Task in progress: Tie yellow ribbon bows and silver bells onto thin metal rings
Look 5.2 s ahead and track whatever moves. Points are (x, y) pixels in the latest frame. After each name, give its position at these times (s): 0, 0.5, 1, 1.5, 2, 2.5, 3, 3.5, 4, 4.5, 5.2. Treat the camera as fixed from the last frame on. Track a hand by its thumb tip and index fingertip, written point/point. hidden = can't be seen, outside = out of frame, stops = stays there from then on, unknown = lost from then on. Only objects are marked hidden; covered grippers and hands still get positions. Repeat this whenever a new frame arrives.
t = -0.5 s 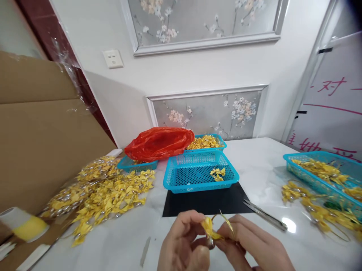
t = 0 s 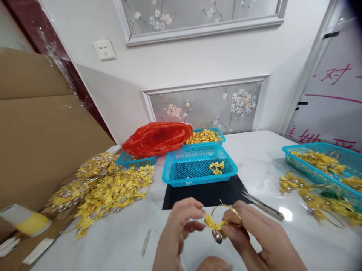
yellow bow with silver bell and gold ring: (216, 227) (220, 234) (219, 240) (222, 243) (222, 239) (222, 242) (213, 241) (212, 235) (195, 231) (195, 226) (214, 241)
needle with yellow thread: (221, 202) hidden hidden hidden hidden hidden (230, 237) (221, 224) (204, 228) (210, 223) hidden
right hand: (224, 224)/(230, 240) (227, 223)/(234, 251) (227, 228)/(233, 254) (225, 228)/(231, 252) unknown

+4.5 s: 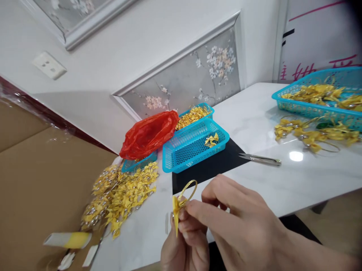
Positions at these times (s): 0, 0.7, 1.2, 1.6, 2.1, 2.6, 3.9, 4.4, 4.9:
yellow bow with silver bell and gold ring: (178, 209) (199, 214) (208, 212) (208, 206) (211, 206) (211, 207) (213, 209) (212, 212) (203, 214)
left hand: (193, 224)/(177, 208) (198, 222)/(192, 213) (205, 216)/(204, 214) (200, 208)/(207, 211) (202, 210)/(211, 211) (203, 211)/(214, 210) (203, 210)/(211, 217) (218, 217)/(212, 213) (212, 215)/(212, 210)
right hand: (198, 215)/(188, 212) (224, 207)/(207, 218) (224, 214)/(211, 222) (224, 214)/(222, 229) (228, 211)/(228, 229) (226, 209)/(212, 218) (224, 210)/(214, 217) (227, 205)/(214, 200) (218, 219)/(202, 231)

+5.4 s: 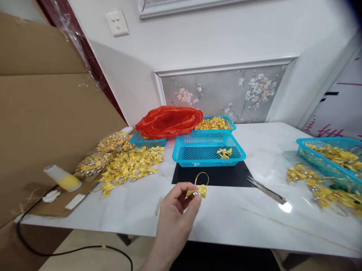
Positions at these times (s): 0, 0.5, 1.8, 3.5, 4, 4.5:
yellow bow with silver bell and gold ring: (197, 191) (207, 202) (213, 209) (216, 210) (219, 216) (224, 219)
needle with yellow thread: hidden (243, 202) (227, 219) hidden (232, 209) (224, 200)
left hand: (201, 194)/(198, 191) (210, 206)/(205, 201) (216, 215)/(209, 203) (216, 213)/(216, 208) (227, 221)/(220, 215) (227, 221)/(217, 203)

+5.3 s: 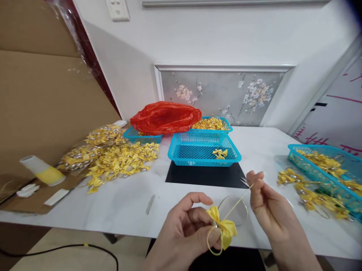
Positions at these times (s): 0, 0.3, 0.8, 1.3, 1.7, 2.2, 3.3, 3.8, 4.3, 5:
yellow bow with silver bell and gold ring: (221, 225) (221, 225) (221, 223) (222, 218) (220, 210) (206, 210) (208, 211) (205, 207) (200, 204) (200, 208)
needle with yellow thread: (251, 186) (253, 182) (252, 182) (241, 187) (230, 192) (214, 199) (224, 212) hidden hidden (203, 199)
left hand: (224, 231)/(213, 207) (225, 228)/(214, 208) (226, 226)/(220, 208) (224, 238)/(209, 192) (220, 237)/(216, 207) (211, 208)/(193, 183) (209, 214)/(218, 225) (208, 209)/(211, 219) (205, 211)/(205, 225) (200, 214)/(199, 232)
right hand: (256, 186)/(255, 173) (265, 181)/(271, 176) (268, 179)/(275, 174) (228, 206)/(232, 230) (225, 204)/(227, 223) (220, 214)/(214, 205) (226, 205)/(226, 228) unknown

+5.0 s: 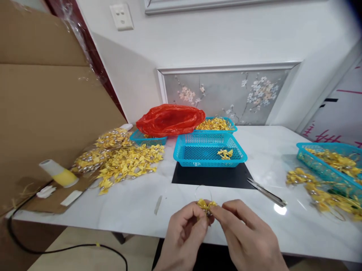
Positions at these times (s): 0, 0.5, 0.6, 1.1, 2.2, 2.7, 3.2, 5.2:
yellow bow with silver bell and gold ring: (207, 207) (208, 210) (209, 210) (209, 210) (211, 206) (211, 214) (210, 210) (204, 203)
needle with yellow thread: (210, 198) hidden hidden hidden hidden (241, 192) (256, 183) (288, 201)
left hand: (207, 213)/(208, 231) (203, 206)/(204, 223) (204, 206)/(205, 223) (206, 207)/(205, 225) (211, 211)/(211, 225) (204, 211)/(207, 227) (203, 208)/(204, 225) (206, 200)/(207, 204)
right hand: (225, 215)/(209, 210) (228, 215)/(209, 209) (226, 215)/(209, 209) (227, 217)/(210, 212) (221, 219)/(207, 213) (243, 182)/(242, 187) (267, 176)/(266, 179) (277, 196)/(273, 186)

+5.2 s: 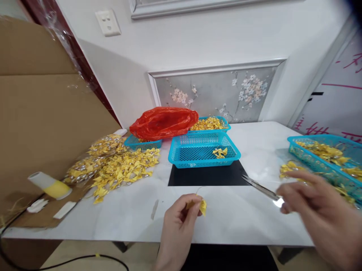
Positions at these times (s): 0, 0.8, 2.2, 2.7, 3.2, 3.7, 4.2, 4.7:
yellow bow with silver bell and gold ring: (199, 205) (205, 211) (205, 218) (206, 218) (206, 218) (203, 210) (205, 209) (211, 216)
metal thread snips: (262, 188) (261, 191) (232, 215) (233, 215) (232, 215) (248, 182) (242, 180) (242, 180)
needle with yellow thread: (280, 196) hidden (218, 203) (219, 203) (219, 203) (246, 197) hidden hidden
left hand: (201, 202)/(202, 206) (205, 213)/(211, 204) (210, 221)/(212, 205) (211, 221)/(212, 206) (216, 221)/(213, 206) (206, 209)/(194, 184) (200, 209)/(206, 189) (196, 215)/(202, 193)
right hand: (269, 192)/(266, 182) (263, 192)/(258, 195) (233, 213)/(221, 206) (234, 214)/(222, 205) (234, 212)/(222, 207) (250, 189)/(244, 177) (247, 189)/(237, 188) (214, 208)/(216, 219)

